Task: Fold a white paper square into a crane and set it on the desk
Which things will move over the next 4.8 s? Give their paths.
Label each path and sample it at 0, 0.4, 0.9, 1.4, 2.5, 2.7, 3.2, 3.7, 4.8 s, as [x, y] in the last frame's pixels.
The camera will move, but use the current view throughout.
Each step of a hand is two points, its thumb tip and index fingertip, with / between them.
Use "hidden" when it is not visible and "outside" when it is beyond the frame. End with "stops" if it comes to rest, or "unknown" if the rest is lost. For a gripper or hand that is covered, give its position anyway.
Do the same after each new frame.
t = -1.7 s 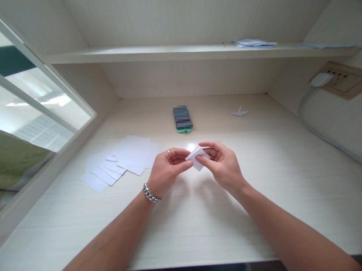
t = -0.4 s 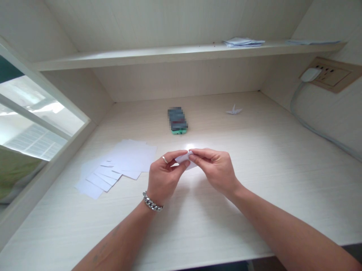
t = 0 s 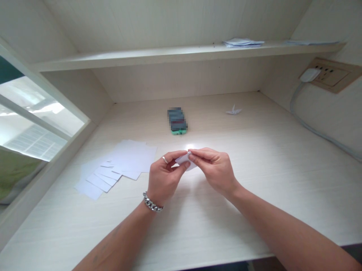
folded white paper square: [187, 160] [188, 164] [188, 165] [188, 165] [192, 158] [194, 156] [196, 155] [199, 153] [196, 155]
left hand: [190, 163]/[188, 154] [189, 162]/[188, 156] [190, 162]/[189, 155] [190, 162]/[188, 157] [195, 165]/[185, 154] [196, 166]/[187, 157] [195, 165]/[186, 154] [200, 169]/[196, 166] [199, 163]/[192, 170]
right hand: [191, 157]/[187, 152] [189, 157]/[185, 156] [189, 157]/[184, 156] [189, 158]/[184, 159] [195, 149]/[193, 151] [197, 148]/[195, 151] [199, 146]/[198, 148] [202, 143]/[201, 146] [199, 145]/[197, 148]

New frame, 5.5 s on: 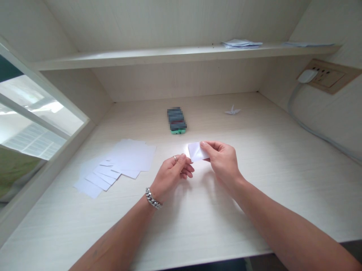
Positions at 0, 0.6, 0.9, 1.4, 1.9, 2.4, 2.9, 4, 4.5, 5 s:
folded white paper square: [197, 152] [191, 156] [192, 156] [191, 159] [189, 161] [190, 158] [190, 166] [183, 153] stops
left hand: [190, 156]/[193, 167] [194, 161]/[188, 169] [192, 158]/[190, 167] [186, 154]/[187, 163] [185, 154]/[182, 162] [191, 159]/[188, 159] [194, 164]/[189, 172] [185, 153]/[184, 158] stops
right hand: [201, 142]/[199, 146] [195, 147]/[193, 149] [195, 147]/[193, 150] [193, 148]/[192, 150] [191, 150]/[189, 153] [194, 148]/[192, 150] [189, 156]/[187, 159] [180, 163]/[185, 162] [183, 156]/[188, 162] [185, 153]/[187, 158]

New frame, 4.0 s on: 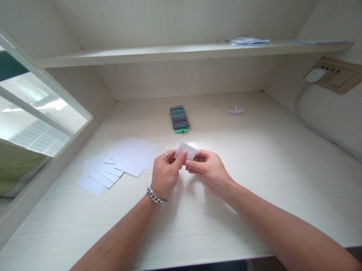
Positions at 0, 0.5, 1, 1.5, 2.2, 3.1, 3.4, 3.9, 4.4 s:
folded white paper square: [186, 152] [186, 152] [185, 154] [186, 155] [187, 154] [182, 161] [187, 160] [186, 154] [187, 156]
left hand: [189, 153]/[188, 157] [187, 152]/[185, 158] [188, 152]/[185, 159] [189, 153]/[187, 159] [189, 152]/[187, 160] [183, 149]/[180, 157] [186, 152]/[182, 157] [183, 149]/[179, 147] [187, 156]/[183, 151]
right hand: [184, 162]/[189, 161] [187, 156]/[191, 162] [189, 153]/[191, 157] [192, 150]/[197, 156] [197, 146]/[200, 151] [185, 166]/[191, 173] [191, 155]/[193, 159] [191, 161]/[187, 160] [193, 154]/[192, 156]

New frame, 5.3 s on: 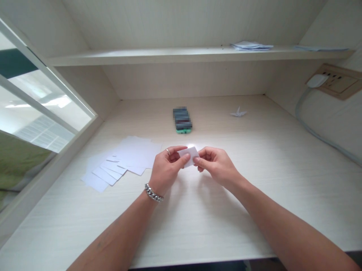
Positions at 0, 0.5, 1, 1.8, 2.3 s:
left hand: [193, 157]/[189, 153] [197, 160]/[190, 157] [196, 162]/[191, 157] [193, 164]/[186, 154] [193, 160]/[192, 163]
right hand: [194, 160]/[195, 162] [193, 159]/[191, 160] [193, 161]/[191, 159] [197, 158]/[198, 153] [197, 157]/[196, 158]

